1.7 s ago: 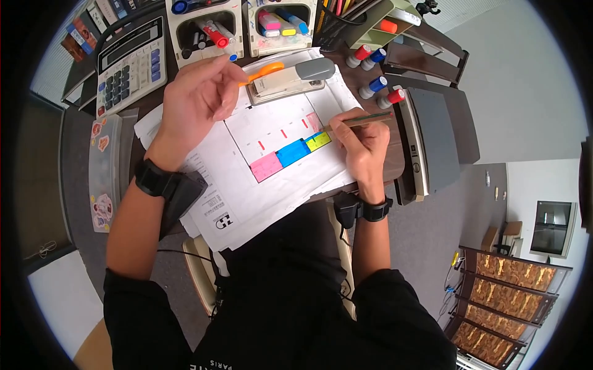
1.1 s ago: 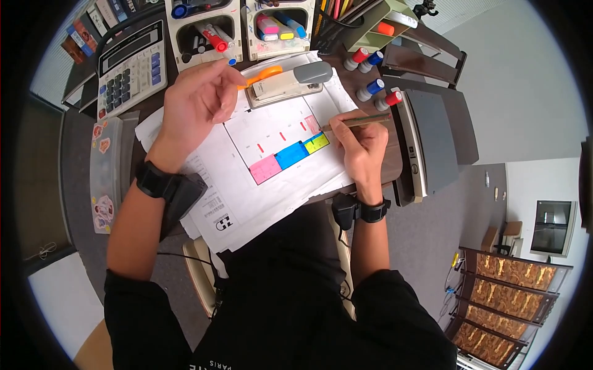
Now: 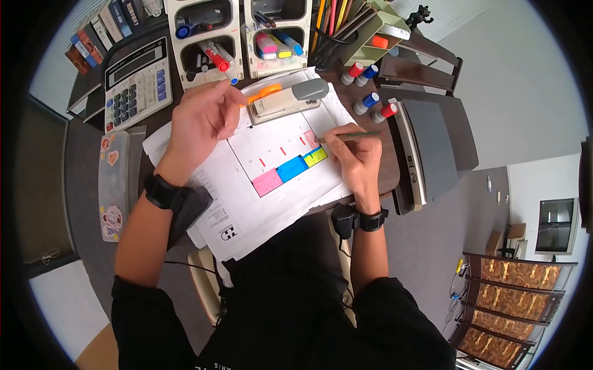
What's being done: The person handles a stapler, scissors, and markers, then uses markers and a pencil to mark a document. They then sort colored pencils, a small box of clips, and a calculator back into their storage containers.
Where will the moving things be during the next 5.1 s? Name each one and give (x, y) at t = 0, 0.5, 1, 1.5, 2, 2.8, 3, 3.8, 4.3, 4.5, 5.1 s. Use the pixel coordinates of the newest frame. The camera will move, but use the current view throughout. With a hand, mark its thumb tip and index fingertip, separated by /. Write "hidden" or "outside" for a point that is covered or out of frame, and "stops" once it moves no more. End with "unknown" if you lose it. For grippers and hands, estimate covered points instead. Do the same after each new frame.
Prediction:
olive green pen: (349, 136) (362, 131) (343, 135) (343, 133) (342, 135) (342, 136) (347, 133) (346, 132) (352, 136) (354, 138) (349, 140)
right hand: (330, 138)/(328, 138) (341, 128)/(347, 128) (329, 135)/(329, 139) (330, 136)/(329, 142) (331, 135)/(330, 137) (331, 136)/(329, 137) (334, 133)/(332, 134) (336, 134)/(333, 134) (341, 136)/(336, 136) (342, 137)/(337, 138) (340, 141)/(334, 141)

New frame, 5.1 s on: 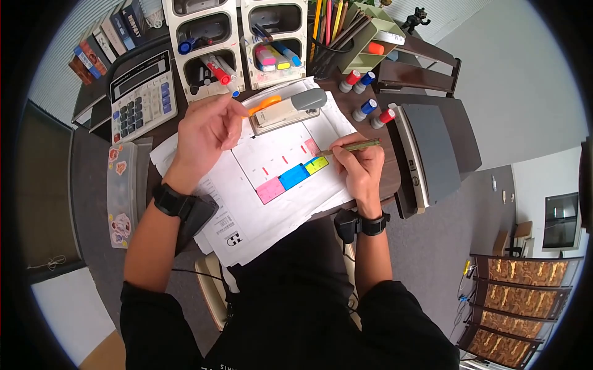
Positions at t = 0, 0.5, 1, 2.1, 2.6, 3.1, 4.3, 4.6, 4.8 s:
olive green pen: (348, 147) (347, 149) (349, 146) (351, 146) (378, 144) (378, 64) hidden hidden hidden
right hand: (340, 148)/(333, 149) (338, 150)/(332, 151) (341, 145)/(334, 145) (339, 145)/(335, 145) (359, 135)/(369, 130) (374, 68)/(374, 46) (335, 18)/(337, 14) (331, 20)/(338, 19) (328, 16)/(336, 17)

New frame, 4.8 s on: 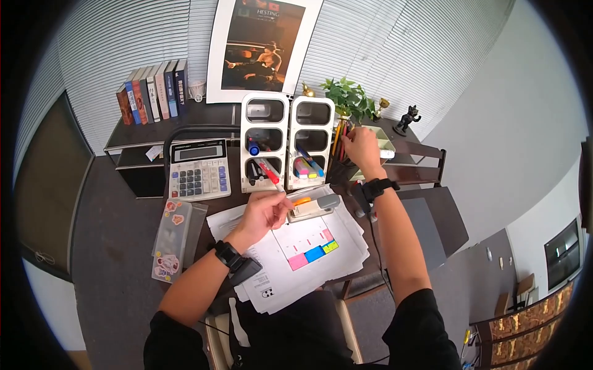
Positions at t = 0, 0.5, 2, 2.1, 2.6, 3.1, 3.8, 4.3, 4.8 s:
red colored pencil: (344, 143) (357, 131) (365, 235) (364, 234) (363, 227) (360, 230) stops
right hand: (344, 138)/(349, 139) (369, 120)/(372, 124) (345, 233)/(344, 230) (345, 233)/(345, 230) (343, 227)/(343, 224) (340, 229)/(339, 227) (339, 230)/(338, 228) stops

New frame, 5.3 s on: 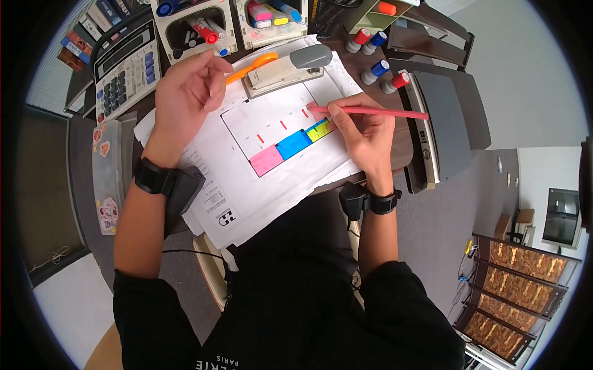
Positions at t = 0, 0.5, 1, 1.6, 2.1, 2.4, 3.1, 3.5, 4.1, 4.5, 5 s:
red colored pencil: (368, 111) (372, 112) (376, 110) (379, 113) (382, 113) (389, 114) (369, 117) (438, 21) outside outside outside
left hand: (202, 51)/(226, 67) (201, 51)/(226, 67) (200, 50)/(226, 68) (201, 50)/(224, 68) (201, 51)/(225, 69) (199, 49)/(223, 71) (202, 48)/(222, 76) (204, 52)/(227, 72) (211, 51)/(221, 89) (207, 54)/(224, 82) (206, 53)/(224, 83)
right hand: (332, 108)/(331, 108) (336, 111)/(335, 111) (342, 114)/(339, 116) (348, 115)/(344, 115) (353, 107)/(349, 108) (359, 102)/(364, 95) (362, 105)/(367, 93) (414, 14)/(409, 10) outside outside (316, 3)/outside

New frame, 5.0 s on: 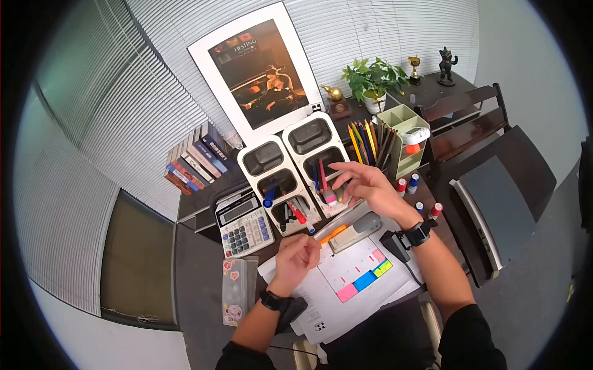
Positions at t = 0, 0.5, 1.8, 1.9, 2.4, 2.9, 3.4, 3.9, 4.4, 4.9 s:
bunch of dark pencils: (385, 146) (385, 146) (385, 146) (385, 146) (381, 152) (396, 148) (417, 146) (378, 249) (358, 269) (347, 260)
left hand: (300, 235)/(314, 251) (298, 235)/(313, 249) (299, 236)/(316, 248) (300, 236)/(316, 248) (301, 236)/(317, 248) (301, 235)/(312, 254) (303, 238)/(319, 252) (320, 262)/(347, 270) (323, 265)/(348, 251) (326, 258)/(335, 249)
right hand: (354, 190)/(333, 168) (391, 152)/(401, 162) (386, 154)/(383, 152) (385, 154)/(381, 151) (370, 151)/(367, 152) (392, 136)/(384, 145) (412, 151)/(403, 150) (351, 293)/(339, 286) (340, 306)/(323, 298) (355, 304)/(334, 287)

